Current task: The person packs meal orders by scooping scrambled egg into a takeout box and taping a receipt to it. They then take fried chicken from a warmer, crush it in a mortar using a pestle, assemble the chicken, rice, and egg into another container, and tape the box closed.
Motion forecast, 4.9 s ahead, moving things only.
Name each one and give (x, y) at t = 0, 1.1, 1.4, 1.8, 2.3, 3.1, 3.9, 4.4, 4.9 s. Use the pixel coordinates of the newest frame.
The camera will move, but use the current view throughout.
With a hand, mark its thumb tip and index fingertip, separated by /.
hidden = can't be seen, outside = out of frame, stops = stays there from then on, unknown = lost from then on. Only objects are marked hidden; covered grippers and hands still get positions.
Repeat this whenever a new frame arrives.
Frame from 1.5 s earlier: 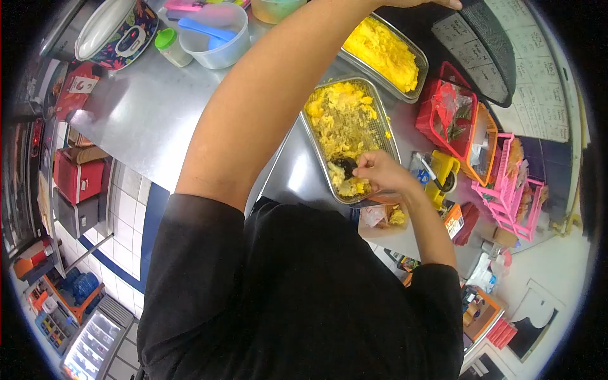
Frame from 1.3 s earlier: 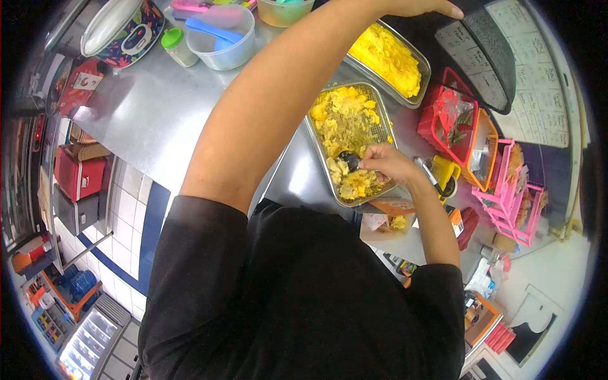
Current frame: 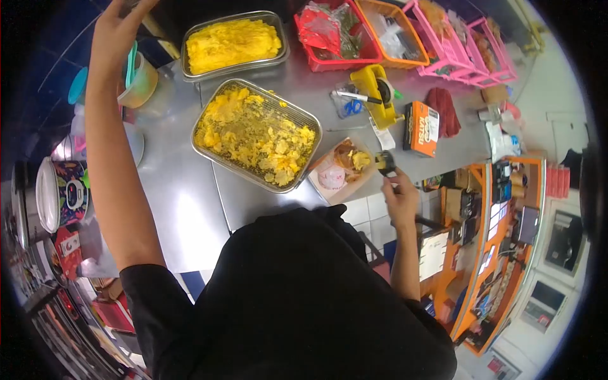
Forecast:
black serving spoon: (386, 164) (257, 154) (261, 156) (373, 140) (380, 152) (238, 110) stops
perforated metal tray of scrambled egg: (257, 135) (257, 135) (257, 135) (257, 135) (257, 135) (257, 135) (257, 135) (257, 135) (242, 120)
dark mesh food cover: hidden outside outside hidden hidden hidden (234, 25) (234, 78) (231, 72)
orange Mang Katsu takeout box: (342, 169) (342, 169) (342, 169) (342, 169) (342, 169) (339, 176) (344, 170) (356, 173) (356, 173)
left hand: outside (153, 5)/outside (149, 0)/outside outside outside (155, 2)/outside (170, 57)/(139, 32) (209, 150)/(174, 150) (200, 147)/(164, 144)
right hand: (383, 181)/(390, 182) (256, 171)/(258, 166) (257, 169)/(264, 165) (368, 165)/(375, 165) (380, 171)/(385, 170) (357, 155)/(357, 150) (373, 164)/(376, 159) (390, 194)/(382, 192) (271, 175)/(275, 159)

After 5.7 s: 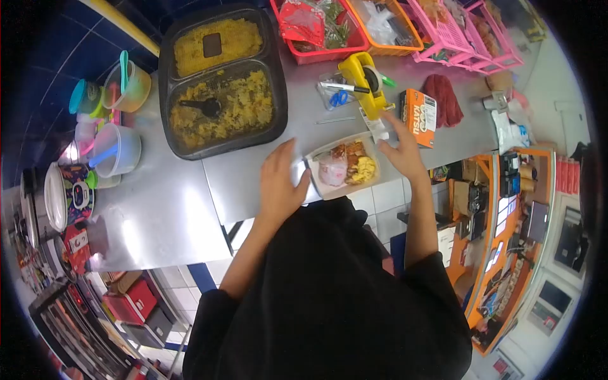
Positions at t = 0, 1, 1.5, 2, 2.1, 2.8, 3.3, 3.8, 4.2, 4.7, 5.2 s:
orange Mang Katsu takeout box: (346, 165) (337, 167) (337, 169) (334, 167) (334, 166) (322, 164) (328, 163) (325, 159) (307, 157) stops
white paper receipt: (376, 128) (376, 128) (376, 128) (376, 128) (376, 128) (376, 128) (376, 128) (376, 128) (372, 123) (387, 168) (365, 147)
left hand: (296, 162)/(288, 139) (296, 177)/(303, 172) (314, 169)/(308, 167) (324, 194)/(337, 152) (324, 192)/(339, 155) (394, 112)/(392, 112) (354, 169)/(354, 180) (300, 178)/(296, 180) (377, 120)/(374, 121) (392, 104)/(386, 101) (365, 153)/(348, 141)
right hand: (382, 140)/(383, 115) (380, 162)/(368, 154) (369, 156)/(369, 139) (361, 186)/(344, 163) (358, 186)/(345, 165) (351, 178)/(341, 160) (355, 179)/(352, 152) (353, 173)/(356, 148) (378, 124)/(390, 115) (397, 168)/(392, 159) (376, 160)/(374, 140)

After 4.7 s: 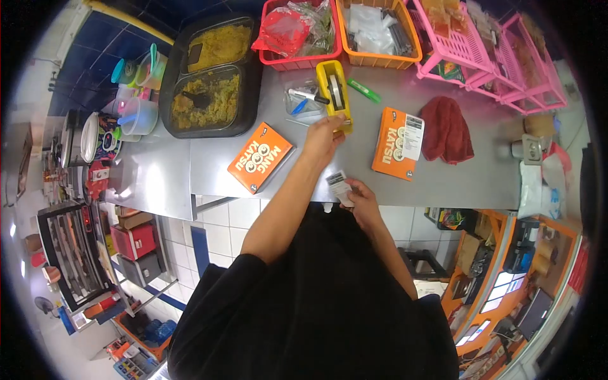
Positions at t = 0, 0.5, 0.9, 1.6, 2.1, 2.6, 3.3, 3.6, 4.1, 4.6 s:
white paper receipt: (340, 188) (295, 158) (272, 155) (274, 153) (267, 154) (277, 153) (270, 156) stops
thin pale green pen: (299, 126) (299, 126) (299, 126) (299, 126) (299, 126) (299, 126) (299, 126) (308, 135) (229, 177) (239, 181)
left hand: (342, 117)/(344, 115) (283, 162)/(275, 149) (265, 157)/(254, 136) (272, 139)/(272, 134) (269, 140)/(264, 121) (343, 123)/(348, 123) (251, 180)/(239, 175) (237, 175)/(228, 173) (242, 164)/(245, 163) (252, 168)/(250, 170)
right hand: (347, 191)/(346, 180) (296, 173)/(304, 152) (279, 162)/(289, 150) (265, 168)/(274, 149) (266, 167)/(281, 141) (267, 166)/(281, 137) (293, 146)/(293, 131) (314, 149)/(319, 142) (265, 169)/(271, 154) (267, 174)/(273, 149)

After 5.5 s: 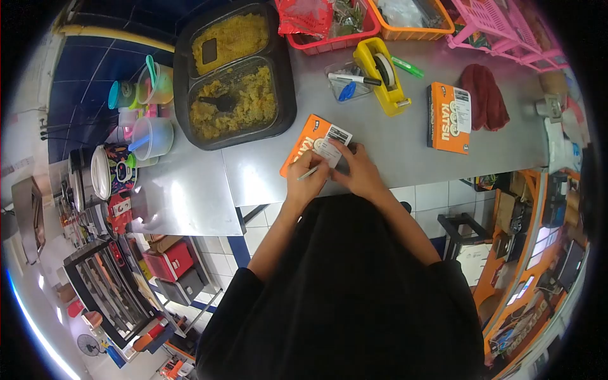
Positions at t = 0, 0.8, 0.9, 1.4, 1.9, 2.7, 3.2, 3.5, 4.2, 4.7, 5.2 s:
orange Mang Katsu takeout box: (316, 149) (407, 168) (432, 158) (466, 131) (443, 140) (443, 140) (443, 140) (443, 140) (443, 140) hidden hidden
orange Mang Katsu takeout box: (449, 118) (468, 120) (480, 123) (492, 123) hidden hidden (440, 146) (440, 146) (440, 146) hidden hidden
white paper receipt: (332, 145) (408, 173) (437, 157) (470, 124) hidden hidden hidden hidden hidden hidden hidden
thin pale green pen: (310, 172) (385, 164) (413, 155) (443, 133) hidden hidden hidden hidden hidden hidden hidden
red takeout box of fried chicken: (120, 212) (120, 212) (120, 212) (120, 212) (120, 212) (119, 220) (153, 222) (194, 210) (220, 192) (220, 185) hidden
left hand: (321, 160)/(320, 162) (399, 154)/(386, 139) (424, 145)/(410, 135) (450, 122)/(438, 116) (232, 176)/(228, 167) (120, 223)/(120, 223) (148, 234)/(151, 232) (164, 216)/(175, 211) (191, 202)/(203, 204) (184, 267)/(187, 263) (160, 298)/(163, 294)
right hand: (332, 173)/(334, 140) (458, 147)/(477, 122) (471, 149)/(488, 125) (489, 142)/(497, 125) (347, 190)/(354, 180) (202, 234)/(203, 228) (190, 210)/(197, 203) (201, 214)/(210, 209) (223, 183)/(233, 177) (226, 216)/(233, 212) (148, 260)/(149, 257)

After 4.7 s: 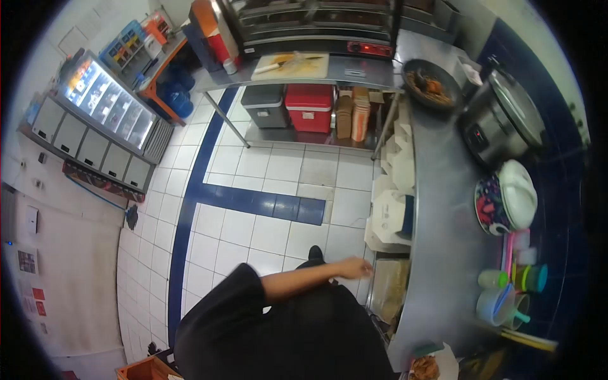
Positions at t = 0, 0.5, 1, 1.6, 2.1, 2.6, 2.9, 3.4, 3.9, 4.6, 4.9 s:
small silver digital scale: (354, 69) (354, 69) (351, 63) (358, 107) (378, 106) (384, 122) (381, 126) (373, 124) (368, 125) (384, 117) (390, 91)
left hand: (370, 275)/(370, 271) (305, 140)/(307, 144) (308, 66)/(309, 68) (354, 64)/(344, 56) (356, 82)/(355, 77) (352, 58)/(339, 54) (361, 58)/(351, 55) (383, 66)/(378, 55) (395, 70)/(395, 61) (357, 90)/(363, 97) (365, 102)/(368, 106)
right hand: (395, 332)/(392, 331) (370, 139)/(372, 141) (345, 65)/(357, 47) (346, 100)/(377, 92) (365, 98)/(396, 92) (373, 110)/(404, 112) (372, 115)/(401, 116) (364, 113)/(393, 116) (358, 112)/(389, 116) (372, 102)/(401, 104) (378, 80)/(404, 74)

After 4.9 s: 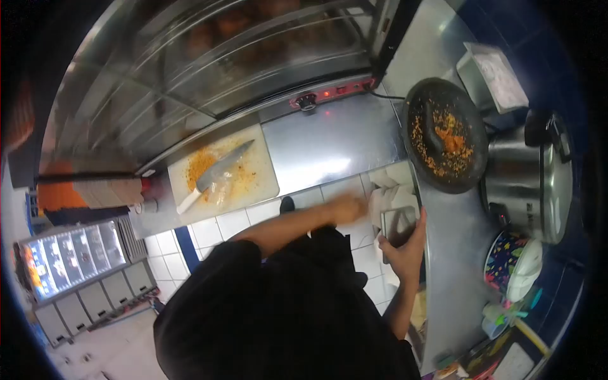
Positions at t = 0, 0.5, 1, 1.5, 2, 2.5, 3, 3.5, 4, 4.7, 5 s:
red takeout box of fried chicken: hidden hidden hidden hidden (449, 369) (449, 369) (449, 369) (450, 370) outside stops
small silver digital scale: (399, 226) (336, 141) (345, 147) (345, 147) (345, 147) hidden hidden hidden hidden hidden hidden
small metal shaker: (145, 207) (145, 207) (143, 211) (144, 246) (339, 355) (398, 374) (457, 349) stops
left hand: (357, 220)/(360, 214) (184, 214)/(174, 198) (142, 208)/(138, 213) (144, 248)/(137, 241) (349, 363)/(359, 348) outside/(403, 376) (452, 356)/(465, 350) (458, 362)/(454, 356) (456, 379)/(459, 373) outside outside/(451, 379)
right hand: (383, 240)/(426, 208) (321, 157)/(343, 126) (154, 212)/(152, 195) (174, 264)/(178, 247) (327, 362)/(355, 356) outside (344, 364)/(338, 359) outside outside outside outside

